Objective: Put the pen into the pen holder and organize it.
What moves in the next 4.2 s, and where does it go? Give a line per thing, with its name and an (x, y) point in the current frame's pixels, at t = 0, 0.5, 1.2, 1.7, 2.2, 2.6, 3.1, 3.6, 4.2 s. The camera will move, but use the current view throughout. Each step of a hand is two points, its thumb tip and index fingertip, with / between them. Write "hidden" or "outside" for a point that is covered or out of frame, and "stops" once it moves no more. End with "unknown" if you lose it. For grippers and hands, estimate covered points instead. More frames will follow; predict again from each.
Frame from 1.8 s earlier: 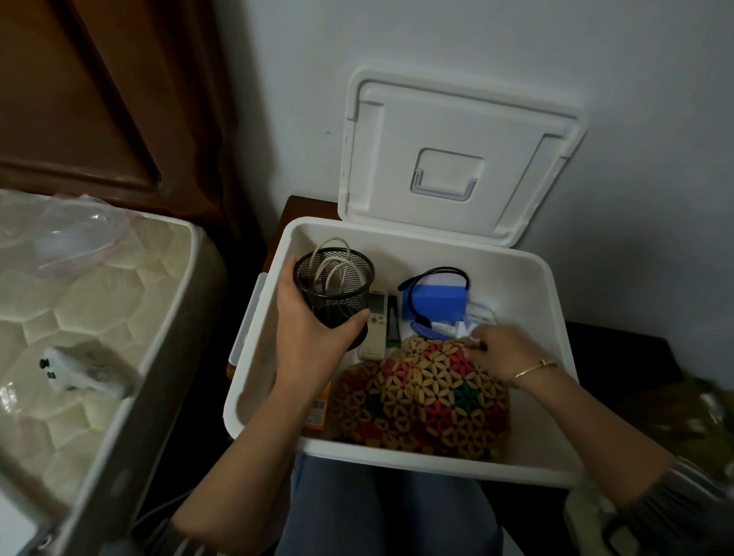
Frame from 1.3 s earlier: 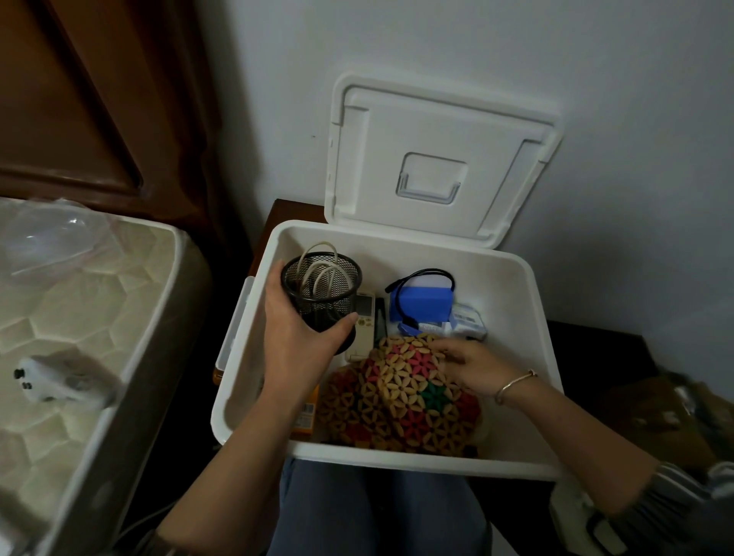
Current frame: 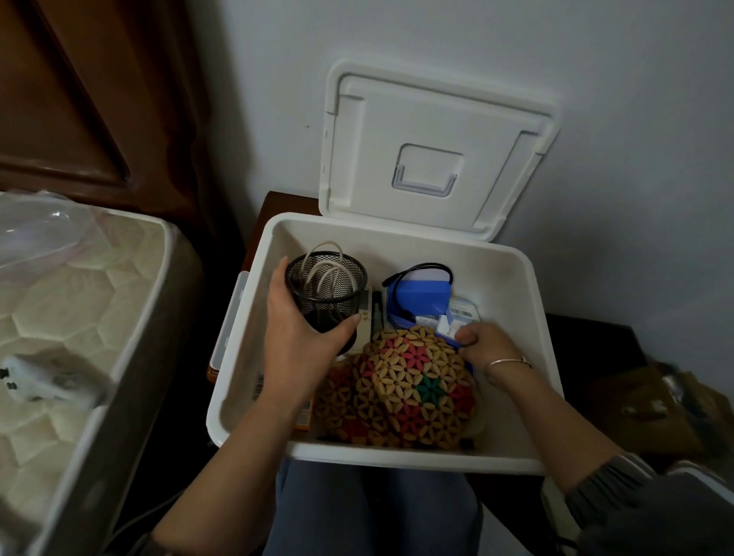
black mesh pen holder: (327, 293) (327, 291) (327, 291) (329, 291) (335, 293) (364, 308) (362, 323) (325, 289) (330, 289)
blue pen: hidden (467, 349) (466, 341) (482, 345) (500, 348) (458, 309) (383, 333) (353, 282) (359, 286)
woven flower coaster: (422, 385) (417, 383) (394, 381) (394, 381) (394, 381) (394, 381) (394, 381) (394, 381) (381, 356)
left hand: (360, 319)/(289, 255) (361, 316)/(293, 252) (361, 316)/(292, 253) (362, 316)/(293, 253) (365, 320)/(302, 255) (383, 349)/(340, 264) (386, 366)/(359, 277) (358, 318)/(302, 251) (364, 320)/(305, 250)
right hand: (462, 350)/(457, 345) (453, 390)/(451, 387) (470, 363)/(463, 356) (476, 360)/(461, 346) (505, 353)/(483, 345) (467, 308)/(453, 298) (377, 325)/(356, 309) (445, 382)/(439, 367) (404, 383)/(401, 352)

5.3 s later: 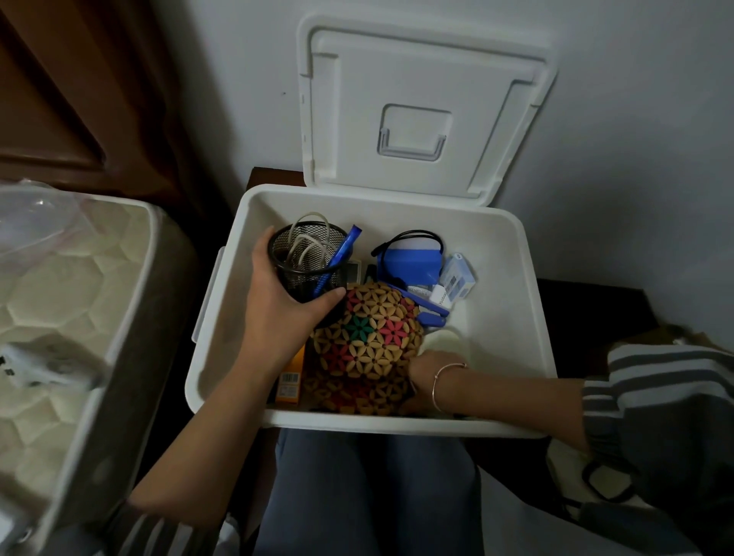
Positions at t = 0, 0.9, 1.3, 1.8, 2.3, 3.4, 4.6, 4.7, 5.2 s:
black mesh pen holder: (311, 265) (327, 271) (362, 300) (358, 296) (299, 265) (274, 253) (337, 241) (332, 243) (333, 251)
blue pen: (336, 260) (351, 279) (379, 322) (381, 317) (319, 263) (296, 247) (360, 248) (355, 249) (352, 259)
blue pen: hidden (453, 309) (396, 278) (407, 284) (325, 254) (294, 241) (361, 243) (357, 243) (354, 253)
left hand: (344, 293)/(278, 225) (353, 310)/(300, 235) (369, 348)/(347, 253) (369, 344)/(345, 251) (334, 293)/(272, 231) (310, 275)/(222, 219) (367, 267)/(310, 220) (359, 268)/(303, 222) (356, 279)/(305, 231)
right hand: (397, 407)/(414, 384) (488, 303)/(485, 311) (445, 236)/(443, 242) (446, 240)/(443, 245) (453, 270)/(447, 259) (341, 325)/(351, 308) (502, 284)/(530, 238) stops

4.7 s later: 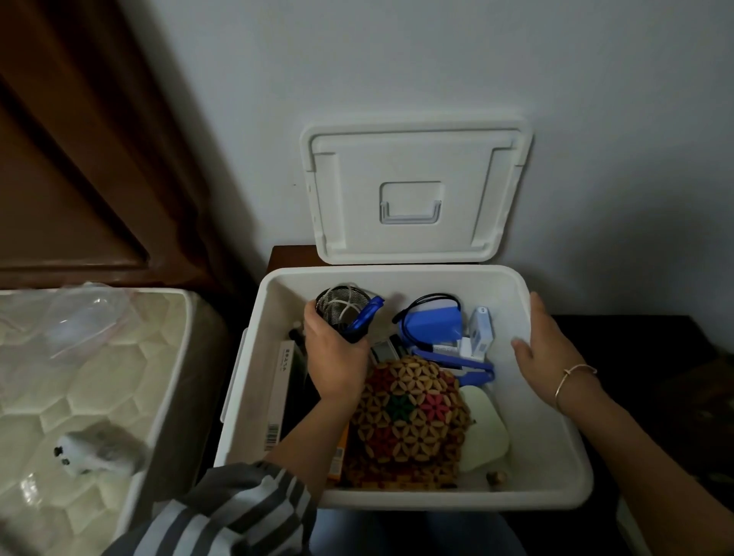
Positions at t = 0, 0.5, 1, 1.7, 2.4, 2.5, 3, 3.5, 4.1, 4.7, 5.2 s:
black mesh pen holder: (344, 313) (346, 320) (341, 338) (338, 337) (338, 337) (334, 336) (338, 327) (342, 337) (333, 333) stops
blue pen: (365, 318) (363, 326) (326, 333) (325, 337) (325, 337) (324, 336) (346, 317) (353, 330) (344, 329) stops
blue pen: (366, 312) (366, 320) (332, 336) (333, 340) (333, 340) (331, 338) (352, 319) (359, 330) (353, 326) stops
long orange box: (338, 455) (338, 455) (338, 455) (338, 431) (313, 432) (313, 431) (305, 427) (308, 421) (312, 417) (316, 451) (318, 449)
left hand: (371, 334)/(315, 298) (370, 345)/(318, 305) (345, 368)/(310, 323) (357, 433)/(372, 404) (324, 437)/(334, 414) (324, 435)/(333, 412) (326, 428)/(329, 411) (326, 425)/(329, 409) (325, 426)/(331, 412) (336, 405)/(345, 382) (394, 406)/(406, 346)
right hand: (514, 338)/(534, 290) (513, 337)/(532, 288) (512, 341)/(532, 290) (514, 340)/(534, 290) (361, 350)/(352, 323) (339, 364)/(332, 335) (356, 336)/(355, 331) (364, 351)/(359, 341) (372, 353)/(354, 337) (515, 370)/(521, 329) (528, 362)/(527, 327)

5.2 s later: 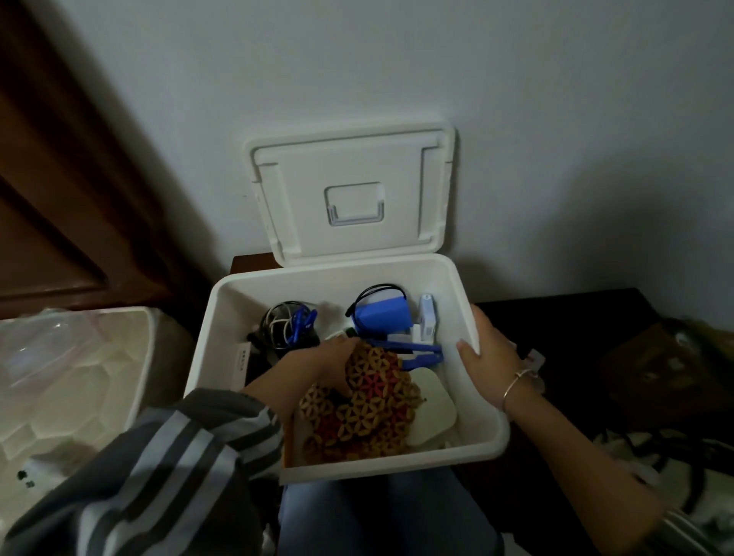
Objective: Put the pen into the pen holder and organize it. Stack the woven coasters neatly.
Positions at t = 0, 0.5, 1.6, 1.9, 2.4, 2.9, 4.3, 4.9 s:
woven flower coaster: (356, 393) (358, 398) (257, 359) (256, 363) (253, 361) (260, 369) (237, 362) (234, 361)
woven flower coaster: (390, 415) (390, 415) (366, 401) (372, 399) (379, 392) (382, 296) (250, 348) (248, 349)
woven flower coaster: (350, 449) (350, 449) (350, 449) (350, 449) (350, 449) (350, 449) (337, 434) (322, 384)
left hand: (351, 393)/(361, 338) (367, 395)/(360, 350) (222, 365)/(234, 347) (226, 367)/(234, 352) (224, 365)/(234, 351) (235, 365)/(250, 354) (211, 371)/(232, 349) (210, 371)/(229, 349)
right hand: (461, 337)/(459, 306) (461, 337)/(460, 309) (370, 384)/(374, 356) (372, 415)/(390, 349) (385, 378)/(390, 363) (399, 281)/(392, 263) (335, 418)/(328, 388) (342, 372)/(339, 361)

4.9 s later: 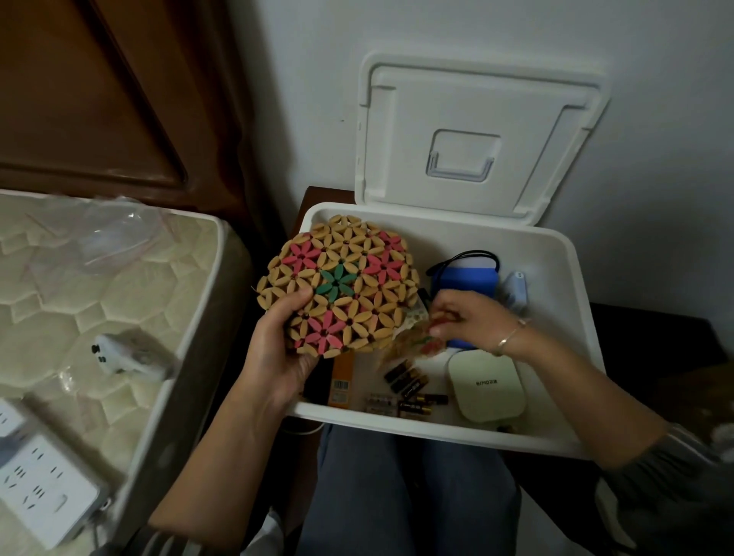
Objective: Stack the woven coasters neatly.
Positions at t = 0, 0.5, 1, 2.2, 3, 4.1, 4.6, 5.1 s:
woven flower coaster: (334, 293) (345, 306) (363, 320) (327, 292) (320, 287) (326, 291) stops
woven flower coaster: (339, 284) (354, 300) (370, 313) (330, 287) (321, 282) (328, 287) stops
woven flower coaster: (415, 339) (499, 284) (402, 315) (319, 277) (308, 272) (321, 275) (330, 278) (336, 280)
pale green square case: (486, 385) (486, 385) (486, 385) (482, 397) (498, 390) (391, 359) stops
left hand: (319, 298)/(326, 279) (336, 306)/(337, 289) (345, 302)/(355, 298) (294, 294)/(314, 273) (286, 293)/(309, 271) (297, 293)/(314, 272) (301, 294)/(314, 275) (305, 293)/(317, 276)
right hand: (427, 331)/(428, 320) (550, 265)/(538, 249) (445, 275)/(433, 274) (488, 392)/(439, 367) (491, 369)/(463, 356) (445, 355)/(440, 340) (524, 386)/(514, 367) (508, 426)/(520, 424)

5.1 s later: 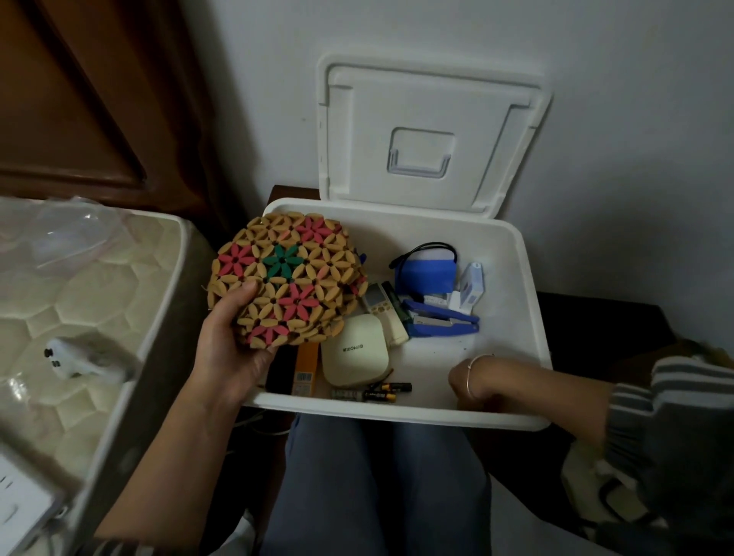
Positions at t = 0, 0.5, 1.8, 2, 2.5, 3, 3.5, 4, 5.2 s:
blue stapler: (442, 320) (442, 320) (416, 318) (418, 319) (387, 308) (378, 303) stops
black and gold battery: hidden (428, 357) (400, 316) (400, 316) (400, 316) (400, 316) (433, 376) (436, 330) (435, 318)
right hand: (466, 409)/(478, 407) (438, 362)/(428, 357) (445, 336)/(438, 304) (436, 330)/(440, 312) (380, 303)/(391, 310) (366, 293)/(390, 296) (437, 386)/(441, 363) (438, 333)/(445, 332) (456, 356)/(461, 338)

